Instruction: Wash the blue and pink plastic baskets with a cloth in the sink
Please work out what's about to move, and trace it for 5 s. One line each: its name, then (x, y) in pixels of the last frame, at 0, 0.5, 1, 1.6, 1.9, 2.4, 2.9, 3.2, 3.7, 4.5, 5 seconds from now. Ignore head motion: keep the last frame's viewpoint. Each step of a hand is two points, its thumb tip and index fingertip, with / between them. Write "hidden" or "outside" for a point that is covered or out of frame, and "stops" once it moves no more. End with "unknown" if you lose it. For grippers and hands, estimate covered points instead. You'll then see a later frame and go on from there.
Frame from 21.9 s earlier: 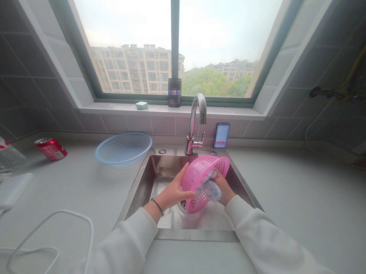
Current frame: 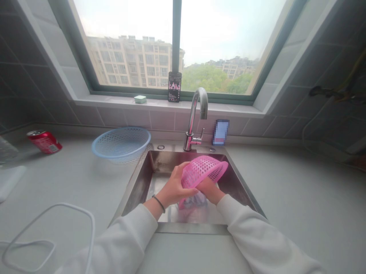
grey-white cloth: (197, 199) (199, 197) (201, 190) (212, 182) (204, 193) (203, 191) (201, 195) (212, 182) (211, 182) (206, 195) (209, 190)
left hand: (197, 192)/(190, 163) (196, 191)/(191, 164) (196, 185)/(189, 162) (197, 192)/(193, 164) (198, 193)/(191, 163) (197, 193)/(190, 162) (197, 193)/(190, 162) (197, 193)/(190, 162) (197, 194)/(190, 162) (198, 200)/(194, 164) (199, 196)/(193, 163)
right hand: (189, 182)/(187, 169) (190, 183)/(187, 173) (194, 177)/(193, 170) (200, 172)/(198, 164) (191, 181)/(189, 173) (193, 181)/(190, 173) (191, 184)/(187, 174) (199, 173)/(197, 165) (200, 171)/(198, 163) (192, 179)/(190, 169) unknown

